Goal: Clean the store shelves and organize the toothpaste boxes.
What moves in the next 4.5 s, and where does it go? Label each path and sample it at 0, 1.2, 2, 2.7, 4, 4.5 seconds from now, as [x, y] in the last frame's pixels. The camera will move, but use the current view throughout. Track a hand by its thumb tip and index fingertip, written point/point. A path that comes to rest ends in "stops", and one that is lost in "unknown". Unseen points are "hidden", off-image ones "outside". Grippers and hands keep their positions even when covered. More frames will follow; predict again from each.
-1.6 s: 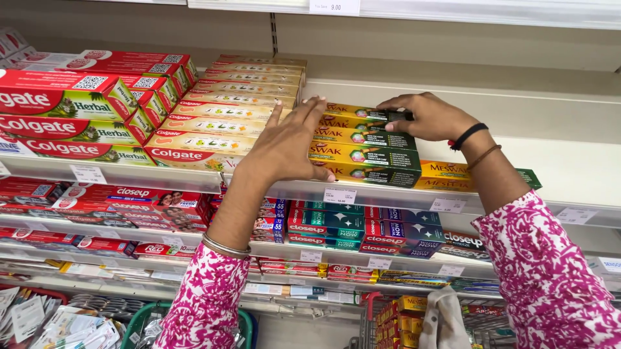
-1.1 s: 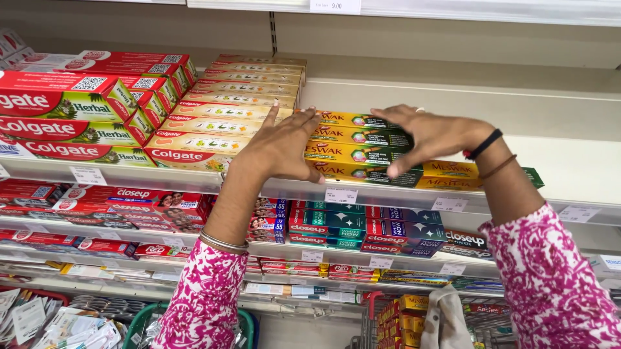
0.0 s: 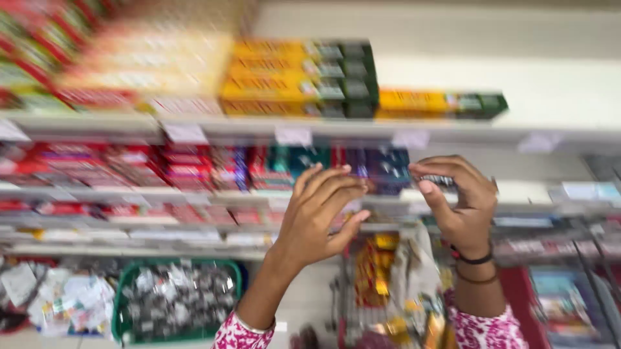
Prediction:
off-white cleaning cloth: [415, 267] [415, 267] [415, 267] [415, 267] [447, 280] [502, 304]
yellow-green Meswak toothpaste box: hidden [434, 340] [434, 340] [434, 340] [452, 338] [467, 346]
left hand: [364, 214]/[361, 188] [376, 295]/[366, 290] [390, 305]/[375, 292] outside [453, 326]/[455, 331] [466, 336]/[469, 335]
right hand: [418, 182]/[419, 168] [414, 311]/[421, 288] [450, 315]/[446, 307] outside [458, 296]/[457, 288] [511, 312]/[507, 304]

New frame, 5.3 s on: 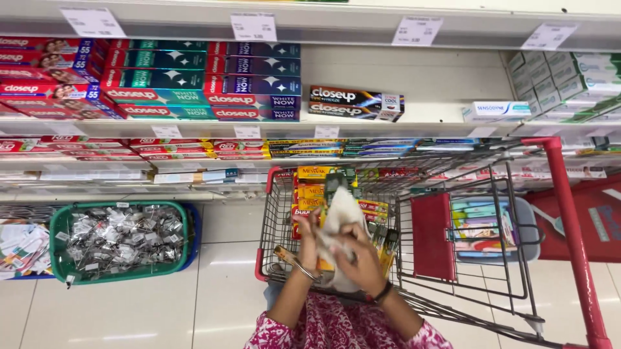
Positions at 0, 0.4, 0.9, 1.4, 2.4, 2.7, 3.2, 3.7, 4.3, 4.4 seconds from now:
off-white cleaning cloth: [343, 225] [332, 213] [339, 207] [346, 226] [348, 201] [332, 212] [346, 201] [354, 192] [323, 230] [325, 233]
yellow-green Meswak toothpaste box: [332, 218] [326, 218] [338, 234] [337, 223] [336, 235] [326, 229] [339, 235] [334, 238] [326, 233] [329, 230]
left hand: [293, 216]/[324, 206] [298, 214]/[329, 208] [331, 217]/[335, 212] [326, 214]/[334, 206] [329, 217]/[342, 220] [328, 219]/[329, 204] [343, 232]/[330, 207] [328, 218]/[340, 220] [316, 222]/[330, 214] [318, 221]/[333, 213]
right hand: [334, 248]/[331, 233] [323, 227]/[338, 202] [341, 201]/[343, 197] [345, 196]/[339, 199] [347, 200]/[347, 184] [338, 220]/[337, 204] [350, 196]/[351, 184] [351, 200]/[346, 188] [329, 240]/[332, 227] [339, 235]/[333, 223]

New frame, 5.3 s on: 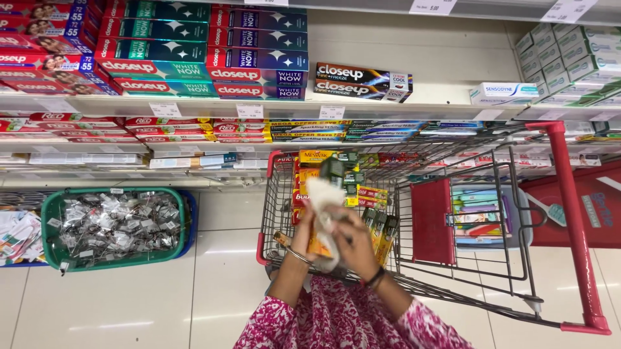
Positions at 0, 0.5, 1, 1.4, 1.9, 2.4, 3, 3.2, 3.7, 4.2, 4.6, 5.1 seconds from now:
off-white cleaning cloth: [325, 206] [355, 178] [356, 200] [335, 192] [320, 183] stops
yellow-green Meswak toothpaste box: [327, 206] [337, 198] [336, 205] [304, 214] [304, 219] [289, 176] outside outside outside outside outside hidden
left hand: [308, 204]/[328, 200] [330, 221]/[325, 193] [328, 224]/[326, 198] [307, 213]/[298, 194] [306, 208]/[310, 208] [259, 197]/[270, 176] outside outside outside outside outside [304, 208]/[308, 203]
right hand: [332, 228]/[324, 219] [356, 196]/[351, 178] [357, 205]/[352, 183] [331, 181]/[335, 162] [323, 187]/[320, 172] [330, 149]/[336, 137] outside outside outside outside outside [371, 196]/[369, 187]

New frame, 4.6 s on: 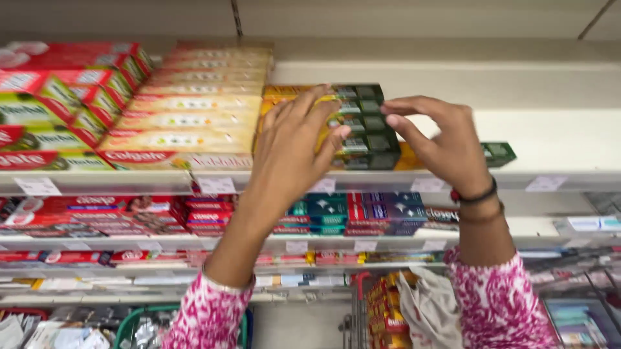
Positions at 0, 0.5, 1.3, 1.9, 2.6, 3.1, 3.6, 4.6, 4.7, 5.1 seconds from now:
off-white cleaning cloth: [429, 308] [429, 308] [429, 308] [429, 308] [429, 308] [422, 330] [404, 303] [416, 310] [415, 293] outside
yellow-green Meswak toothpaste box: outside outside outside outside outside [412, 346] outside outside outside outside
left hand: [344, 135]/[338, 108] [439, 343]/[441, 338] outside outside outside [373, 333]/[373, 316] [397, 340]/[399, 325] [404, 337]/[411, 327] [411, 341]/[417, 331] [380, 338]/[380, 323]
right hand: [390, 122]/[388, 108] [504, 332]/[495, 321] outside outside outside [428, 335]/[432, 330] [413, 315]/[404, 306] [427, 325]/[421, 316] [426, 307]/[420, 297] outside

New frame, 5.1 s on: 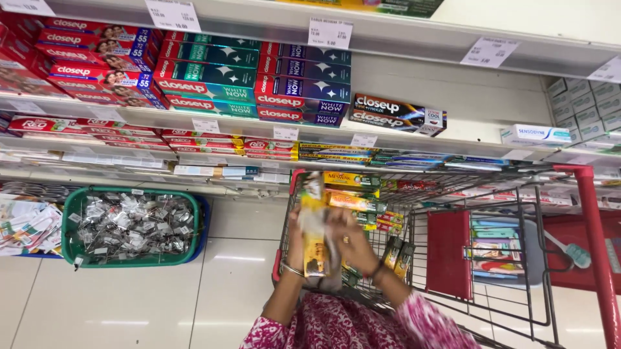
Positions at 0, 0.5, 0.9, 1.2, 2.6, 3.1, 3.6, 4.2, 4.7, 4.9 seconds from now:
off-white cleaning cloth: [318, 228] [319, 243] [334, 223] [336, 199] [340, 231] [359, 216] [365, 201] [347, 205] stops
yellow-green Meswak toothpaste box: [313, 225] [320, 229] [322, 234] [334, 238] [329, 230] [337, 223] [330, 227] [321, 222] [357, 192] [345, 169]
left hand: [299, 216]/[306, 204] [307, 221]/[322, 212] [313, 216]/[329, 214] [321, 219]/[338, 221] [313, 208]/[333, 213] [340, 234]/[330, 210] [330, 217]/[334, 207] [311, 206]/[322, 210] [317, 208]/[321, 193] [293, 188]/[290, 158]
right hand: [332, 234]/[322, 230] [339, 250]/[326, 248] [338, 239]/[331, 232] [345, 216]/[339, 209] [342, 251]/[327, 236] [363, 216]/[347, 202] [367, 181]/[362, 169] [345, 193]/[340, 174] [394, 177]/[401, 160] [401, 161]/[416, 140]

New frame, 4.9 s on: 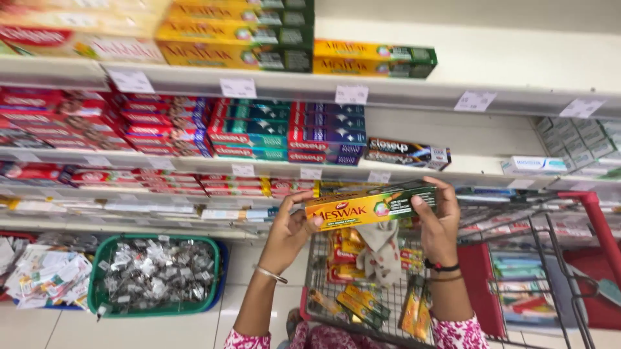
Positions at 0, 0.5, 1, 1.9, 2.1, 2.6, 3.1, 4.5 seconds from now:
yellow-green Meswak toothpaste box: [369, 207] [268, 30] outside outside outside outside hidden hidden
yellow-green Meswak toothpaste box: [423, 312] [423, 312] [423, 312] [423, 312] [423, 312] [423, 312] [423, 312] [479, 288]
left hand: [323, 225]/[318, 199] [202, 54]/[177, 2] outside outside outside [285, 126]/[282, 110] [399, 321]/[398, 318] [428, 293]/[417, 269]
right hand: [416, 199]/[427, 180] [342, 54]/[374, 2] outside outside outside [347, 113]/[357, 94] [426, 310]/[422, 306] [446, 320]/[441, 313]

